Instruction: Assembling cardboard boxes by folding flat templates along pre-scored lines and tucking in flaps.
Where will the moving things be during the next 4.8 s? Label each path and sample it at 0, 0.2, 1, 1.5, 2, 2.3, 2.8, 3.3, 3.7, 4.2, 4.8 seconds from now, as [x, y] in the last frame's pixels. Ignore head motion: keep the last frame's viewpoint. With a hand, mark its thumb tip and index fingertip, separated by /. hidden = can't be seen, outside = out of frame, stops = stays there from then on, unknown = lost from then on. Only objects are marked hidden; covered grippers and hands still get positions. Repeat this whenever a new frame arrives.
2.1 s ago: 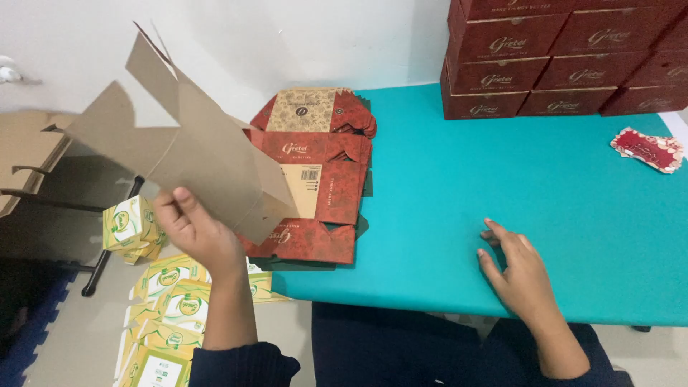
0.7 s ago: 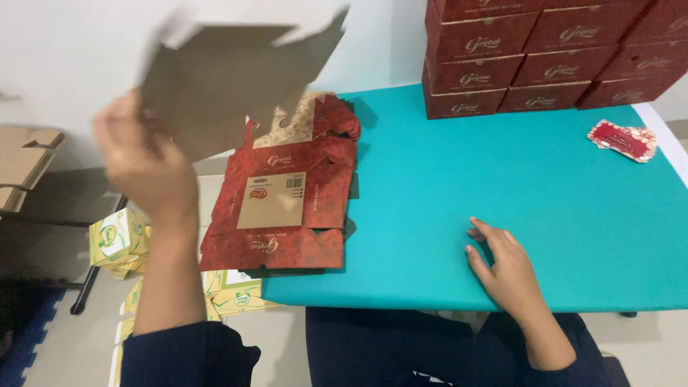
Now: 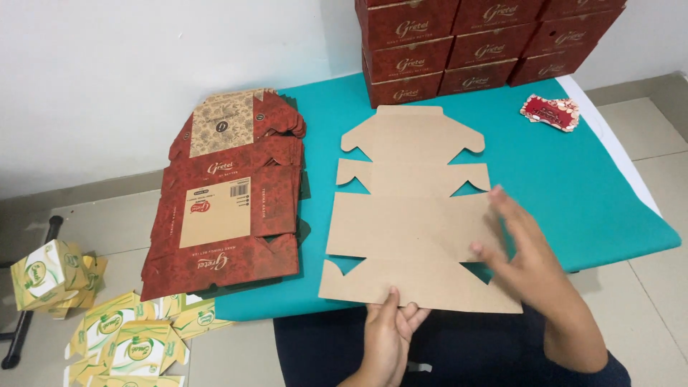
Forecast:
red and brown cardboard box template: [414, 210] [417, 203] [425, 192] [418, 190] [417, 188] [420, 189] [408, 183] [410, 193] [411, 207] [408, 194] [407, 196]
left hand: [389, 292]/[390, 276] [415, 297]/[406, 283] [428, 293]/[415, 249] [431, 296]/[414, 251] [406, 306]/[391, 256] [405, 309]/[393, 255] [392, 273]/[383, 244] [401, 299]/[388, 249] [372, 271]/[369, 263] [411, 258]/[392, 221] [429, 297]/[401, 233]
right hand: [474, 245]/[491, 193] [453, 312]/[436, 266] [422, 282]/[423, 246] [419, 285]/[420, 243] [437, 270]/[461, 233] [397, 276]/[397, 239] [449, 259]/[438, 235] [439, 271]/[435, 236] [454, 263]/[444, 243] [421, 183]/[403, 170] [411, 257]/[415, 221]

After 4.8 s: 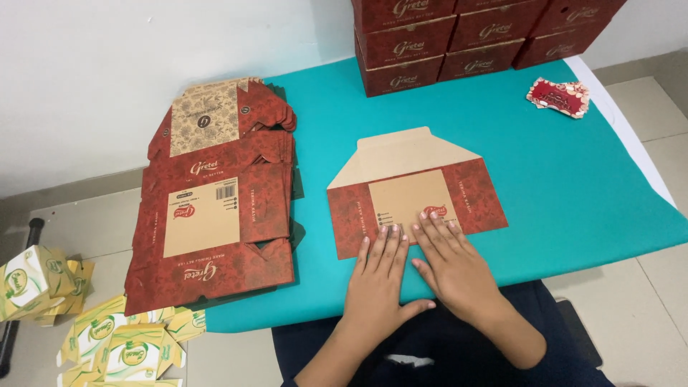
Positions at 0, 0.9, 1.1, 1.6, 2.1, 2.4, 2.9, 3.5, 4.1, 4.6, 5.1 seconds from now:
left hand: [435, 304]/[404, 236] [397, 261]/[367, 215] [376, 254]/[330, 216] [356, 249]/[313, 208] [430, 278]/[398, 230] [429, 279]/[401, 232] [401, 287]/[375, 246] [403, 288]/[378, 245] [416, 275]/[390, 237] stops
right hand: [415, 261]/[420, 223] [460, 240]/[478, 194] [472, 237]/[497, 195] [487, 217]/[523, 175] [459, 201]/[493, 163] [421, 266]/[414, 236] [469, 254]/[474, 228] [409, 266]/[406, 240] [454, 249]/[457, 222] [483, 245]/[487, 226] [471, 180]/[487, 163]

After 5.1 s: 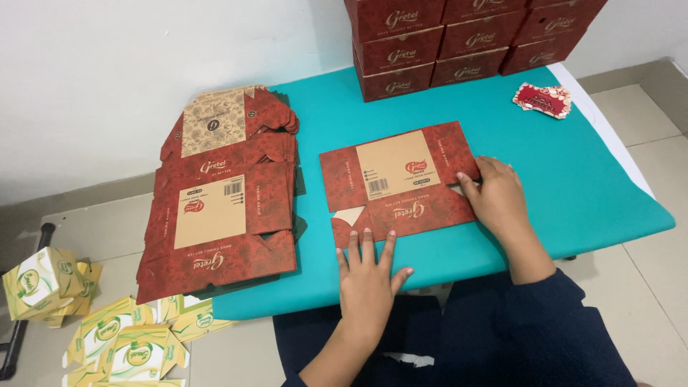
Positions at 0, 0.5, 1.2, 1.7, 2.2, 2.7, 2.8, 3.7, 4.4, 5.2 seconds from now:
red and brown cardboard box template: [401, 180] [455, 139] [412, 190] [415, 191] [418, 189] [420, 190] [422, 190] [418, 185] stops
left hand: [413, 268]/[389, 230] [410, 283]/[385, 234] [334, 272]/[348, 235] [337, 261]/[341, 237] [342, 243]/[331, 210] [368, 269]/[344, 237] [379, 271]/[351, 236] [406, 292]/[361, 233] [404, 287]/[362, 233] [460, 286]/[431, 217]
right hand: [463, 176]/[478, 160] [543, 152]/[552, 131] [419, 265]/[411, 245] [427, 277]/[419, 249] [368, 262]/[351, 247] [362, 270]/[362, 239] [376, 271]/[365, 235] [379, 254]/[370, 227] [428, 243]/[433, 221] [469, 257]/[462, 230]

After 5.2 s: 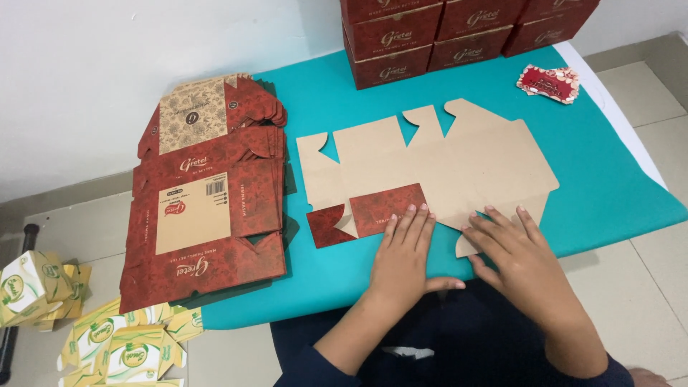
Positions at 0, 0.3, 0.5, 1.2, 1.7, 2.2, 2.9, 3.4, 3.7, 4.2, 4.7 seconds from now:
red and brown cardboard box template: [419, 177] [421, 176] [420, 177] [424, 178] [423, 178] [425, 177] [427, 179] [429, 183] [433, 188] [423, 202] [413, 193]
left hand: [464, 290]/[433, 216] [467, 281]/[443, 215] [472, 274]/[441, 216] [464, 275]/[439, 217] [468, 274]/[435, 215] [471, 274]/[443, 216] [518, 286]/[503, 216] [501, 310]/[491, 239] [485, 300]/[480, 252] [449, 305]/[441, 271] [399, 292]/[389, 254]
right hand: [473, 259]/[466, 230] [467, 194]/[480, 153] [463, 217]/[449, 197] [463, 237]/[443, 217] [530, 240]/[532, 205] [508, 195]/[516, 194] [528, 219]/[520, 195] [563, 227]/[552, 208] [568, 265]/[554, 256] [544, 283]/[528, 265] [443, 304]/[431, 287]

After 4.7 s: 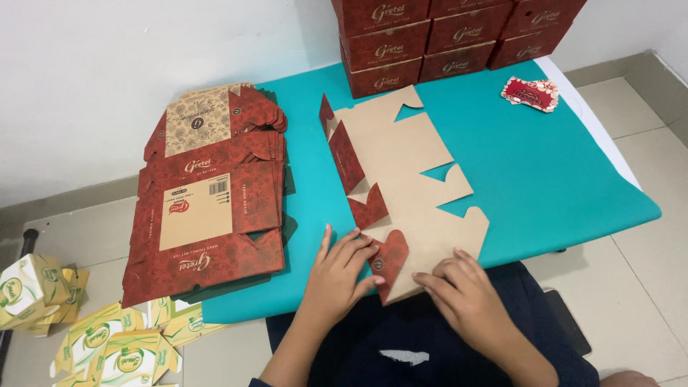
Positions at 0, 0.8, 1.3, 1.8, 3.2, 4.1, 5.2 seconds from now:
red and brown cardboard box template: [400, 188] [398, 182] [395, 182] [405, 195] [444, 193] [444, 191] [441, 186]
left hand: [387, 279]/[378, 246] [373, 292]/[369, 290] [374, 290]/[371, 290] [365, 299]/[361, 301] [339, 253]/[331, 236] [378, 278]/[342, 247] [417, 264]/[390, 225]
right hand: [429, 293]/[418, 277] [385, 301]/[377, 280] [418, 286]/[412, 271] [425, 303]/[409, 262] [368, 229]/[372, 190] [387, 265]/[387, 233] [434, 226]/[449, 199]

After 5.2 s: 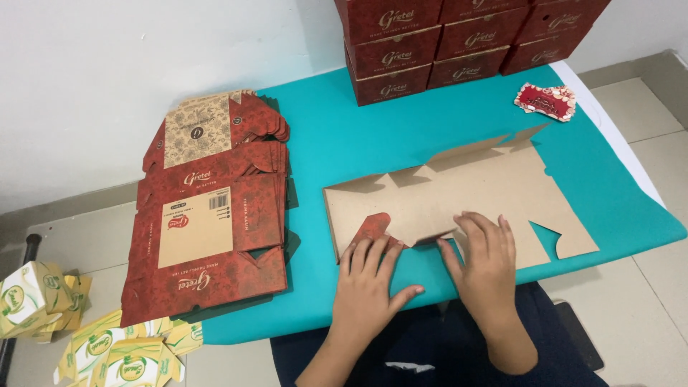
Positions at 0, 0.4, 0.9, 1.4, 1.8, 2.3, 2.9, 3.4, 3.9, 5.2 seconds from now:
left hand: [426, 286]/[396, 243] [436, 290]/[405, 240] [444, 302]/[402, 248] [447, 313]/[404, 243] [451, 314]/[421, 240] [450, 305]/[419, 240] [485, 288]/[451, 236] [487, 298]/[448, 233] [486, 299]/[451, 233] [488, 294]/[453, 233]
right hand: [443, 245]/[460, 217] [431, 237]/[439, 217] [412, 267]/[411, 245] [419, 265]/[418, 245] [467, 287]/[469, 249] [488, 223]/[507, 197] [475, 250]/[467, 228] [523, 231]/[520, 217] [522, 240]/[524, 219] [551, 205]/[557, 198]

